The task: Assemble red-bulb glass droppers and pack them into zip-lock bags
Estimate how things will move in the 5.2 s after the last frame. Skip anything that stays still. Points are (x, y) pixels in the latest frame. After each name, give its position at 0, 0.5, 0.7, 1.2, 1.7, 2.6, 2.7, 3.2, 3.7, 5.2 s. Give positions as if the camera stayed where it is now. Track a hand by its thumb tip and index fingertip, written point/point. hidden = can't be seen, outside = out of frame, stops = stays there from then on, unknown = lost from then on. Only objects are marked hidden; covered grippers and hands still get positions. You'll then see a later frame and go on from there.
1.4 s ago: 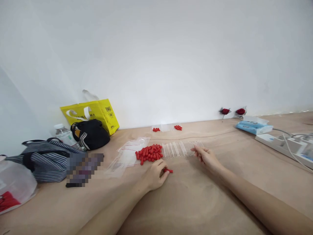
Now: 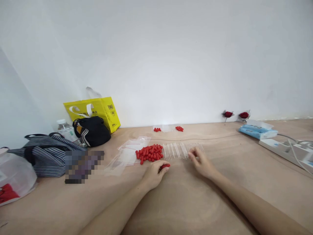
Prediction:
red rubber bulb: (165, 166) (165, 163) (165, 163) (164, 165) (166, 170) (169, 170) (169, 170) (169, 164) (167, 165) (208, 141)
clear glass dropper tube: (190, 153) (176, 162) (176, 163) (175, 167) (177, 170) (176, 170) (176, 170) (179, 164) (177, 165) (210, 149)
left hand: (167, 168)/(170, 166) (167, 165)/(170, 164) (168, 165)/(170, 164) (167, 167)/(170, 168) (169, 172)/(172, 174) (171, 172)/(172, 176) (171, 172)/(172, 176) (171, 170)/(172, 165) (169, 167)/(171, 168) (164, 164)/(166, 163)
right hand: (189, 154)/(190, 156) (179, 166)/(175, 166) (179, 168)/(175, 168) (177, 172)/(173, 172) (180, 172)/(176, 173) (179, 171)/(176, 174) (178, 172)/(175, 175) (181, 165)/(177, 168) (179, 170)/(175, 168) (203, 148)/(205, 152)

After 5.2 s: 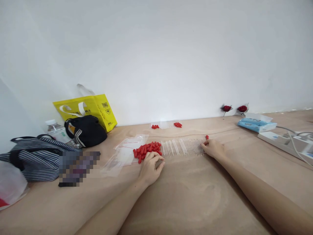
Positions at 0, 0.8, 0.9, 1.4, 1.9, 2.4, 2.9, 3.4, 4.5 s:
red rubber bulb: hidden hidden hidden (157, 146) (169, 167) (168, 161) (165, 162) (168, 168) (168, 165)
clear glass dropper tube: hidden (192, 147) (190, 148) (180, 152) (180, 159) (178, 160) (176, 163) (177, 167) (179, 165)
left hand: (163, 162)/(164, 162) (159, 147)/(160, 147) (159, 145)/(160, 147) (157, 146)/(158, 147) (170, 168)/(172, 163) (169, 163)/(171, 164) (169, 163)/(170, 164) (171, 169)/(172, 173) (170, 168)/(172, 167)
right hand: (202, 144)/(204, 148) (192, 147)/(194, 150) (190, 149)/(191, 152) (186, 156)/(184, 155) (186, 160)/(183, 161) (183, 163)/(180, 163) (181, 167)/(178, 169) (182, 167)/(179, 171) (180, 167)/(179, 167)

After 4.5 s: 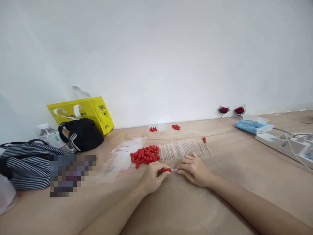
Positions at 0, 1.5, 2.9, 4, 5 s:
red rubber bulb: (166, 170) (202, 140) stops
clear glass dropper tube: (177, 170) (205, 147) (207, 149) stops
red rubber bulb: hidden hidden (164, 167) (167, 178) (196, 135)
clear glass dropper tube: hidden hidden (177, 169) (177, 176) (200, 143)
left hand: (169, 172)/(170, 172) (158, 164)/(153, 161) (166, 168)/(168, 169) (171, 178)/(172, 182) (161, 169)/(161, 160)
right hand: (179, 172)/(177, 172) (202, 148)/(205, 150) (181, 171)/(177, 172) (179, 175)/(178, 180) (201, 145)/(200, 150)

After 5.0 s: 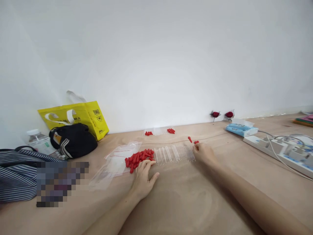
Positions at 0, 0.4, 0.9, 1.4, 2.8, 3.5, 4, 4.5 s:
red rubber bulb: hidden hidden hidden (142, 154) (159, 172) (160, 180) (161, 181) (162, 171)
clear glass dropper tube: hidden hidden hidden (189, 148) (170, 173) (170, 178) (170, 180) (174, 171)
left hand: (156, 173)/(157, 164) (156, 175)/(157, 171) (146, 166)/(144, 164) (145, 154)/(142, 157) (162, 174)/(164, 175) (164, 180)/(164, 185) (165, 182)/(166, 187) (161, 177)/(163, 169)
right hand: (195, 148)/(195, 154) (196, 149)/(197, 150) (192, 152)/(194, 157) (192, 149)/(194, 156) (174, 176)/(170, 177) (176, 178)/(171, 181) (172, 180)/(171, 185) (178, 172)/(173, 171)

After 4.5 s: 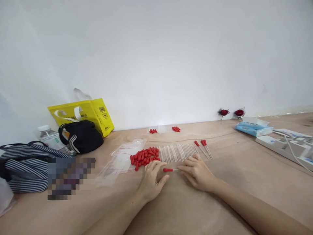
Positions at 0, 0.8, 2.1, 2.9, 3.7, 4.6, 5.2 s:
red rubber bulb: (168, 170) (196, 144) (198, 142) stops
clear glass dropper tube: (179, 170) (201, 151) hidden (204, 152) stops
red rubber bulb: hidden hidden (163, 164) (161, 171) (162, 167) (166, 180) (189, 141)
clear glass dropper tube: hidden hidden (195, 152) (177, 163) (172, 169) (175, 179) (195, 148)
left hand: (166, 175)/(168, 167) (154, 168)/(154, 163) (161, 164)/(160, 167) (163, 172)/(163, 173) (164, 170)/(167, 170) (169, 180)/(171, 184) (162, 173)/(162, 161)
right hand: (183, 171)/(178, 170) (204, 148)/(207, 147) (198, 149)/(199, 150) (183, 166)/(180, 166) (178, 174)/(171, 172) (177, 179)/(174, 183) (197, 150)/(194, 149)

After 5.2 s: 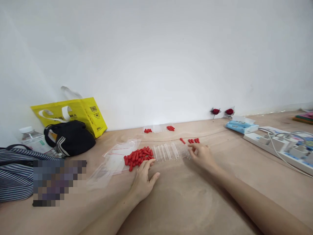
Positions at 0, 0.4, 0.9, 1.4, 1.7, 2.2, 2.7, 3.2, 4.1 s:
red rubber bulb: (182, 140) (190, 142) stops
clear glass dropper tube: (188, 148) (196, 148) hidden hidden hidden (196, 151) stops
clear glass dropper tube: hidden hidden hidden (186, 148) (187, 145) (173, 169) (169, 172) (168, 175) (168, 179)
left hand: (156, 173)/(156, 161) (157, 176)/(159, 173) (153, 172)/(150, 175) (152, 161)/(151, 161) (151, 165)/(154, 164) (161, 181)/(162, 173) (160, 173)/(162, 174) (160, 175)/(162, 178) (164, 180)/(166, 184)
right hand: (190, 149)/(187, 148) (197, 145)/(198, 145) (189, 148)/(191, 151) (188, 146)/(189, 146) (186, 145)/(187, 147) (176, 172)/(172, 172) (172, 175)/(169, 176) (171, 177)/(167, 179) (170, 178)/(170, 182)

